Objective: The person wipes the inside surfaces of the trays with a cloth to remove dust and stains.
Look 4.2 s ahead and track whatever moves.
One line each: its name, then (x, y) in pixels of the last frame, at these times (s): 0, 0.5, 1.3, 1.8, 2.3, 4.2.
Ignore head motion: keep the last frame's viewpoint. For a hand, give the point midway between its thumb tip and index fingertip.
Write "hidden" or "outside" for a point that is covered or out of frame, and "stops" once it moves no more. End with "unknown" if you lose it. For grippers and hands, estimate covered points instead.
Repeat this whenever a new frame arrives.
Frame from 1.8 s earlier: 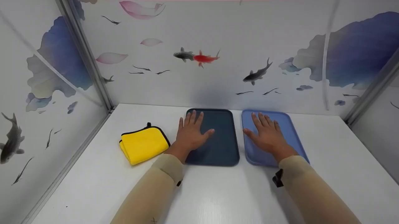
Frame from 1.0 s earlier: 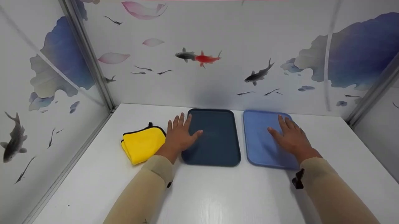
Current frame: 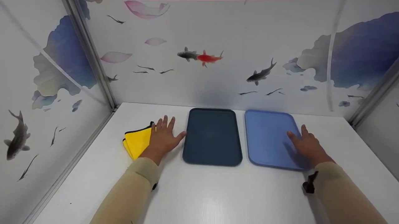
yellow cloth with black trim: (145, 143) (145, 143) (145, 143) (149, 143) (149, 144) (155, 136)
right hand: (299, 129) (307, 140) (308, 143) (306, 147) (307, 147) unknown

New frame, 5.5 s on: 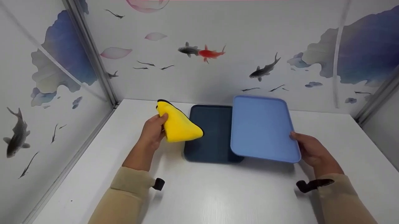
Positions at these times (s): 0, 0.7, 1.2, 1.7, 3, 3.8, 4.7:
yellow cloth with black trim: (178, 124) (203, 123) (218, 128) (229, 122) (234, 129) (256, 135) (256, 135)
light blue tray: (264, 128) (256, 128) (256, 127) (256, 124) (253, 121) (251, 120) (254, 119)
left hand: (170, 113) (200, 112) (224, 121) (235, 131) (249, 139) (272, 150) (266, 151)
right hand: (292, 133) (284, 135) (284, 135) (284, 131) stops

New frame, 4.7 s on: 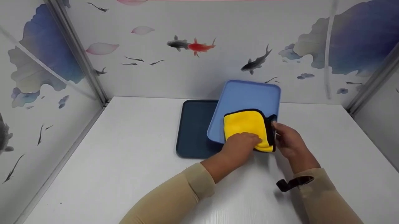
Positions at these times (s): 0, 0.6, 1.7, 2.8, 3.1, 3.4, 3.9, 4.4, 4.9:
yellow cloth with black trim: (248, 129) (236, 120) (229, 113) (251, 122) (244, 119) (236, 115) (227, 108) (224, 108) (235, 108)
light blue tray: (246, 113) (247, 115) (244, 119) (243, 118) (242, 118) (241, 119) (239, 119) stops
left hand: (259, 145) (243, 133) (239, 123) (256, 135) (249, 131) (241, 126) (230, 120) (225, 119) (239, 116)

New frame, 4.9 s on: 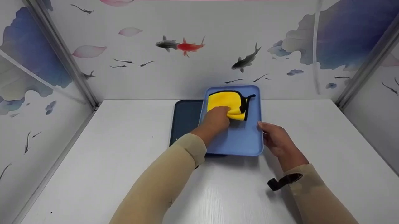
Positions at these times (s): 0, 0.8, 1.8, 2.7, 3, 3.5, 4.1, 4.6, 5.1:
yellow cloth with black trim: (227, 106) (250, 109) (222, 98) (213, 95) (220, 95) (234, 97) (244, 104) (237, 104) (220, 101)
left hand: (231, 115) (254, 118) (226, 110) (217, 101) (224, 102) (237, 104) (247, 112) (238, 115) (223, 112)

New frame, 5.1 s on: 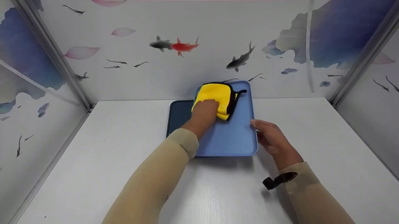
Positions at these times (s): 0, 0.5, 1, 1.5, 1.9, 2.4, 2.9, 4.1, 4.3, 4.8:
yellow cloth with black trim: (215, 101) (209, 101) (223, 105) (234, 109) (235, 110) (218, 106) (215, 109) (235, 122) (230, 122) (217, 118)
light blue tray: (223, 118) (223, 118) (225, 117) (226, 117) (227, 116) (228, 115) (228, 115) (232, 114) (232, 113) (235, 111)
left hand: (218, 111) (212, 112) (226, 115) (238, 118) (235, 118) (220, 113) (218, 116) (238, 131) (234, 131) (221, 127)
right hand: (252, 122) (253, 122) (253, 122) (254, 121) (255, 120) (256, 120) (258, 120) (260, 118) stops

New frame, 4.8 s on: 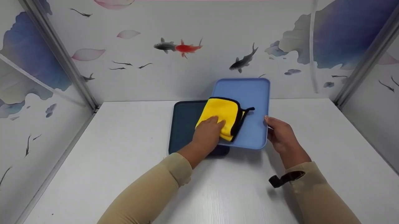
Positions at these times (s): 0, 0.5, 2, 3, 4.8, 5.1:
yellow cloth with black trim: (220, 118) (228, 124) (212, 127) (195, 127) (187, 135) (186, 135)
light blue tray: (238, 112) (240, 112) (243, 111) (258, 111) hidden (279, 124)
left hand: (224, 128) (233, 134) (215, 136) (190, 125) (181, 131) (179, 131)
right hand: (265, 118) (266, 117) (271, 117) (288, 115) unknown

